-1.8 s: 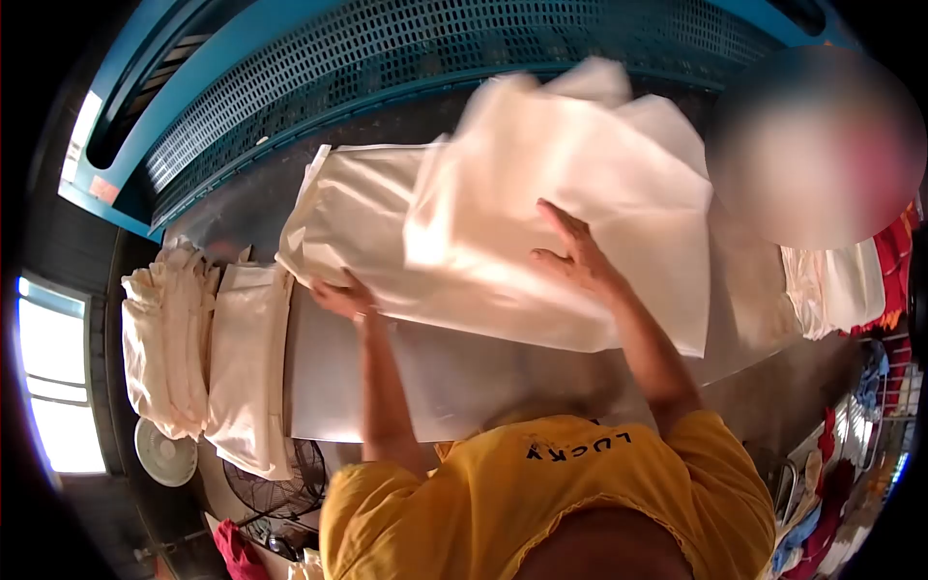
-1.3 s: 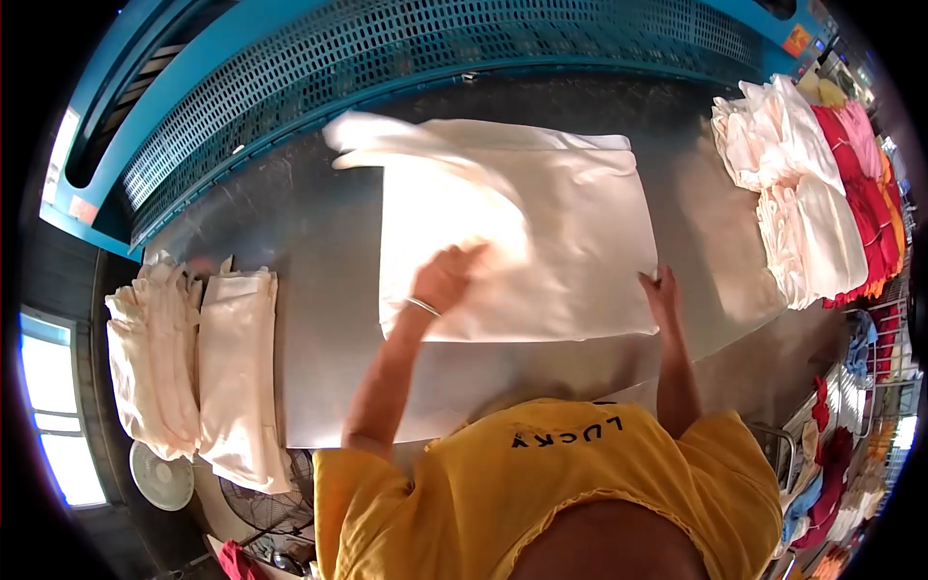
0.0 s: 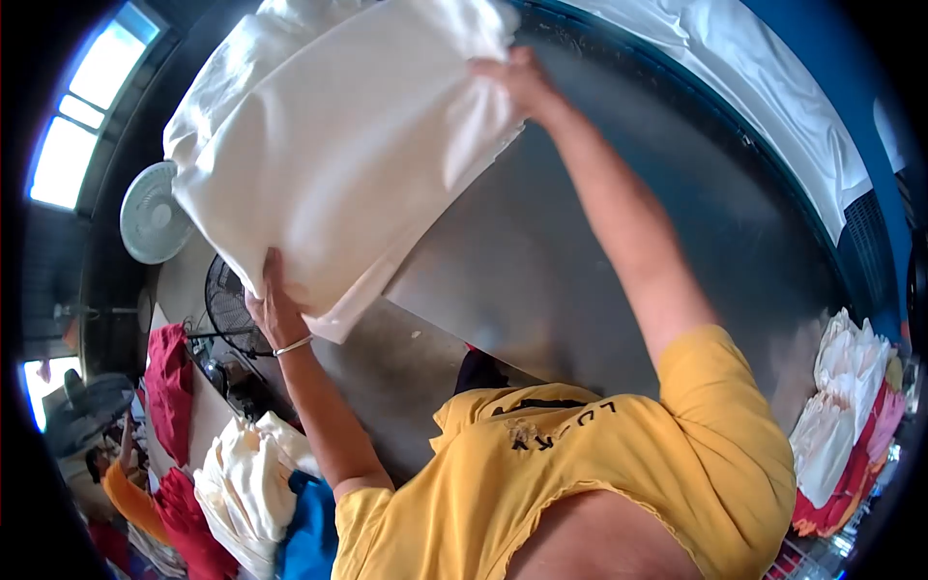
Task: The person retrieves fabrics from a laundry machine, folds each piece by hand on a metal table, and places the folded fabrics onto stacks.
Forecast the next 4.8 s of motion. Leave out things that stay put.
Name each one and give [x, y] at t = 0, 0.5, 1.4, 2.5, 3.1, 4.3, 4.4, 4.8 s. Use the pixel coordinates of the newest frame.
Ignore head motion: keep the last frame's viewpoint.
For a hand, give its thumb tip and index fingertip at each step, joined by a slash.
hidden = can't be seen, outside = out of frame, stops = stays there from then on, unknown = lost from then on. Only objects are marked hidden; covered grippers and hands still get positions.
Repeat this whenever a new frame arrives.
cream satin cloth: [348, 159] [387, 174] outside hidden hidden hidden hidden hidden
stack of folded cream cloths: hidden [351, 199] outside hidden hidden hidden hidden hidden
cream satin cloth: [754, 80] [754, 80] [754, 80] [754, 80] [755, 168] [758, 288] [732, 268] [753, 319]
left hand: [278, 252]/[277, 246] [299, 280]/[319, 273] outside [722, 241]/[723, 237] [653, 199]/[659, 196] [607, 133]/[606, 137] [515, 121]/[496, 131] [654, 172]/[652, 161]
right hand: [476, 77]/[482, 76] [453, 134]/[481, 117] outside [715, 474]/[719, 468] [772, 286]/[755, 273] [745, 355]/[758, 340] [729, 381]/[742, 370] [730, 410]/[733, 410]

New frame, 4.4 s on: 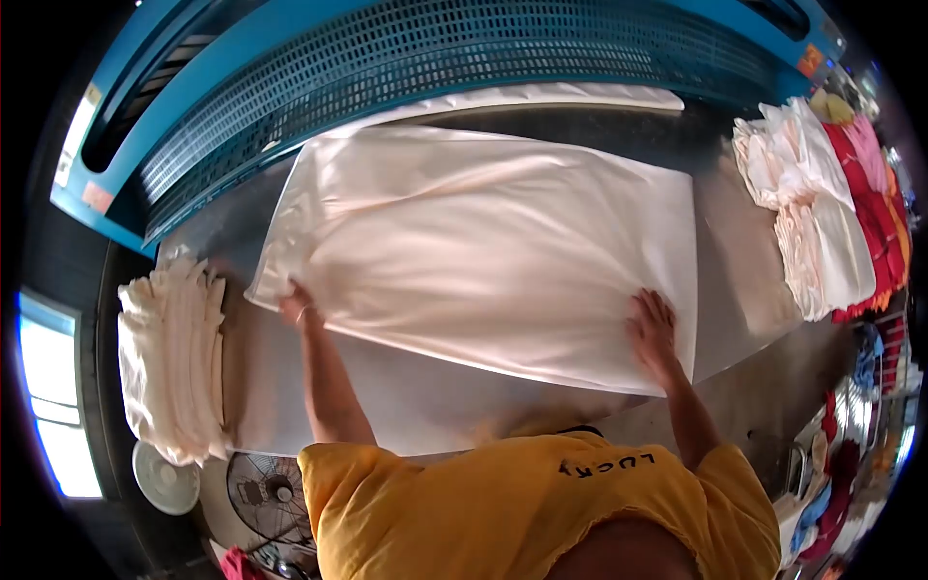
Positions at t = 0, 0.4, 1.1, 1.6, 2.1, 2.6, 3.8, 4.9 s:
cream satin cloth: [493, 254] [534, 271] [560, 276] [555, 348] [800, 540] [779, 566] hidden hidden
cream satin cloth: [522, 96] [522, 96] [522, 96] [522, 96] hidden hidden [544, 104] [569, 274]
left hand: [302, 275]/[301, 290] [380, 241]/[380, 230] [522, 403]/[513, 386] [517, 389]/[508, 380] [796, 504]/[798, 492] [749, 502]/[758, 494] [525, 210]/[528, 204] [423, 317]/[407, 311]
right hand: [633, 321]/[637, 300] [675, 334]/[680, 329] [642, 298]/[629, 279] [630, 358]/[623, 353] outside outside [654, 218]/[652, 216] [616, 297]/[614, 280]

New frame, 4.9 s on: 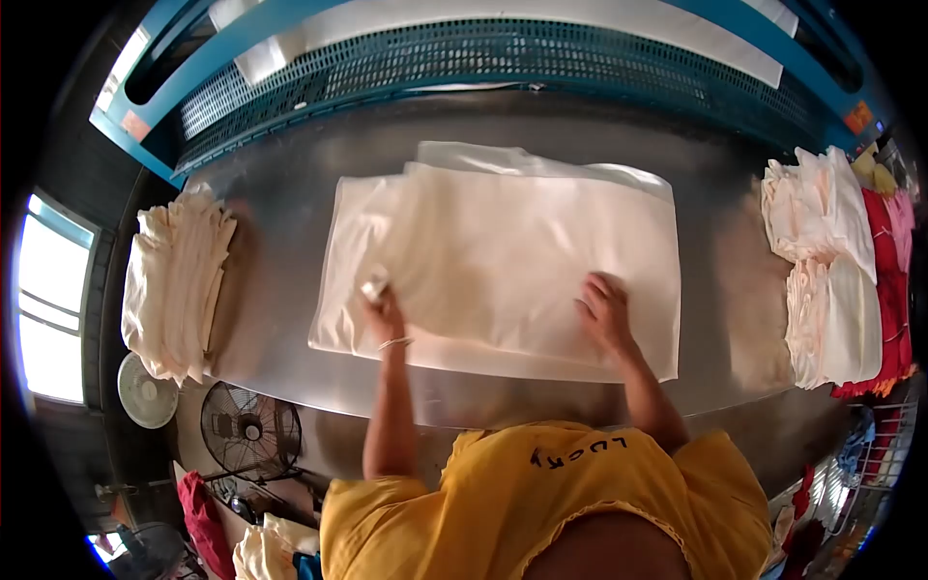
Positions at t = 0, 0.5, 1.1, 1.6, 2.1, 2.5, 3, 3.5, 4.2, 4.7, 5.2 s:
cream satin cloth: [500, 268] [531, 271] [466, 268] [264, 300] [244, 294] stops
cream satin cloth: [464, 87] [464, 87] [464, 87] [464, 87] [464, 87] [482, 106] [485, 195] [617, 268] [606, 232] [570, 264] [535, 266]
left hand: [390, 287]/[377, 278] [498, 335]/[492, 306] [434, 337]/[426, 335] [240, 347]/[221, 351] [470, 101]/[472, 88] [486, 146]/[486, 143] [333, 342]/[334, 337] [365, 293]/[357, 295] [486, 233]/[485, 209] [358, 274]/[326, 281] [431, 241]/[431, 227]
right hand: [582, 309]/[583, 291] [632, 301]/[635, 287] [504, 212]/[504, 215] [280, 237]/[285, 243] [608, 210]/[615, 201] [614, 211]/[620, 203] [618, 214]/[614, 225] [799, 404]/[793, 405] [769, 292]/[787, 301] [784, 297]/[784, 290] [660, 330]/[669, 322]

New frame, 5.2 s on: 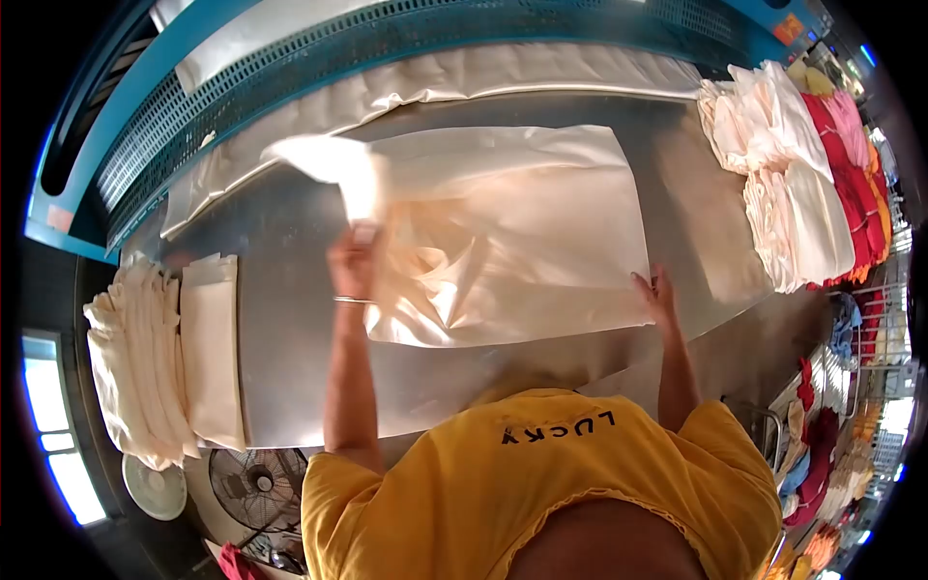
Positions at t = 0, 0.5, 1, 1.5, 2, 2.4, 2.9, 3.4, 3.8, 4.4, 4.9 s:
cream satin cloth: [493, 239] [429, 233] [323, 264] [222, 344] [211, 347] [203, 350] stops
cream satin cloth: [435, 75] [435, 75] [435, 75] [435, 75] [469, 77] [463, 164] [540, 200] [527, 206] [442, 220] [589, 244] [464, 251]
left hand: [379, 244]/[375, 229] [470, 338]/[478, 346] [268, 364]/[261, 352] [200, 375]/[181, 378] [402, 101]/[405, 96] [311, 330]/[316, 320] [381, 330]/[390, 315] [498, 140]/[492, 135] [263, 297]/[248, 305] [575, 367]/[579, 313] [430, 365]/[428, 362]
right hand: [634, 271]/[641, 261] [505, 217]/[491, 207] [272, 185]/[273, 181] [259, 264]/[262, 252] [573, 214]/[578, 208] [628, 189]/[614, 190] [784, 256]/[795, 251] [533, 238]/[530, 212] [624, 302]/[629, 286] [697, 310]/[693, 298] [579, 248]/[570, 247]

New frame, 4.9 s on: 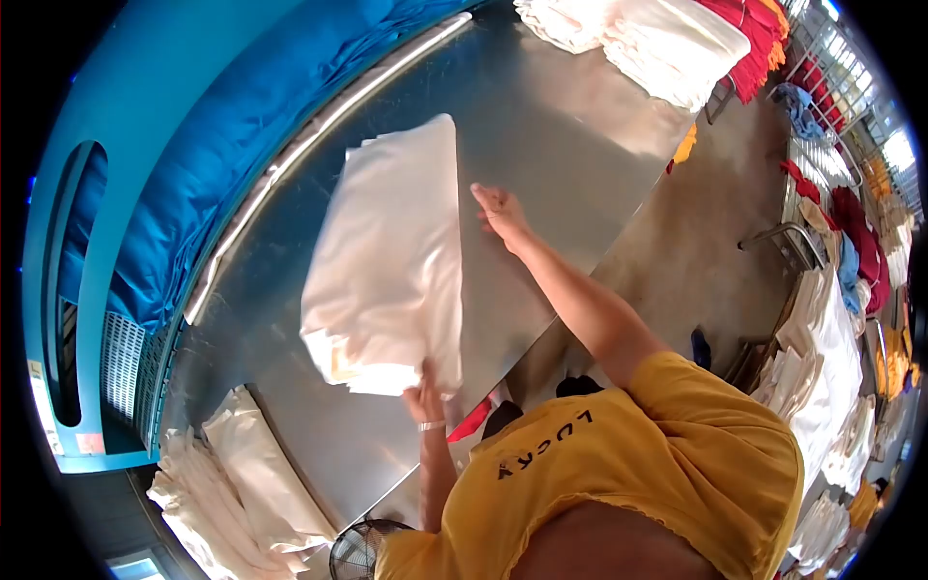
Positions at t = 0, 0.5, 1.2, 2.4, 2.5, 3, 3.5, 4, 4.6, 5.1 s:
cream satin cloth: [389, 261] [592, 320] [868, 358] hidden hidden hidden hidden hidden hidden hidden
cream satin cloth: [297, 149] [297, 149] hidden [298, 108] [288, 118] [368, 164] [422, 211] [352, 263] [353, 218] [274, 390]
left hand: [420, 366]/[420, 367] [421, 368]/[426, 356] [844, 314]/[840, 302] [307, 155]/[304, 150] [326, 164]/[325, 160] [363, 399]/[362, 393] [517, 187]/[489, 169] [297, 393]/[297, 402] [448, 311]/[446, 311] [319, 416]/[320, 412]
right hand: [463, 194]/[463, 200] [557, 277]/[548, 278] [858, 401]/[854, 399] [473, 153]/[467, 142] [472, 154]/[467, 143] [491, 138]/[488, 143] [542, 117]/[545, 118] [542, 188]/[540, 173] [394, 209]/[384, 215] [281, 277]/[283, 271]

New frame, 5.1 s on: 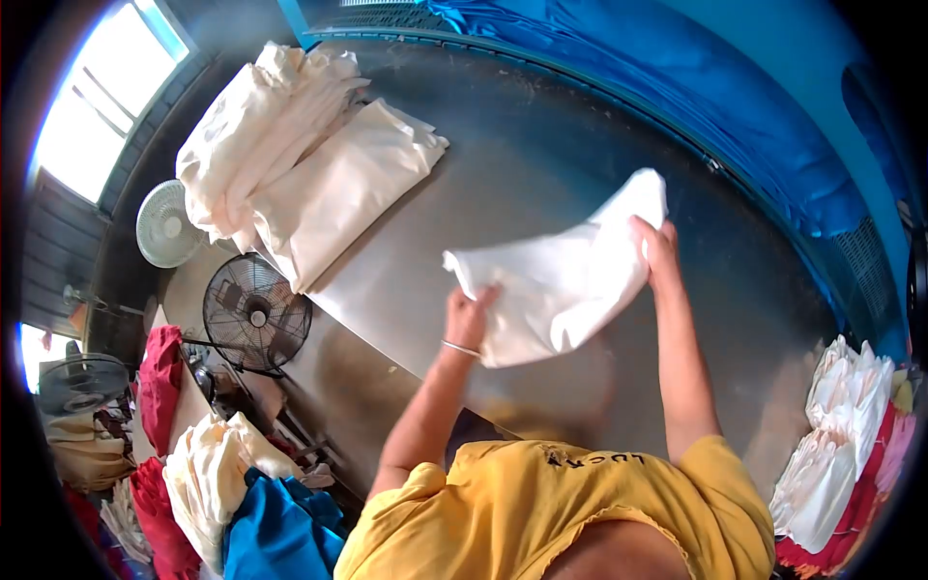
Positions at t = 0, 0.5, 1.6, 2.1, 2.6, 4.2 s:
cream satin cloth: [566, 283] [344, 189] [352, 172] stops
blue satin cloth: [682, 80] [682, 80] [657, 275] [691, 322] [746, 230] [664, 308]
left hand: [485, 290]/[484, 284] [278, 234]/[257, 230] [551, 319]/[546, 300] [447, 230]/[434, 218] [740, 222]/[765, 206] [569, 158]/[577, 155]
right hand: [635, 219]/[632, 213] [420, 158]/[432, 151] [791, 356]/[782, 352] [774, 539]/[775, 526] [865, 352]/[857, 343] [755, 464]/[763, 469]

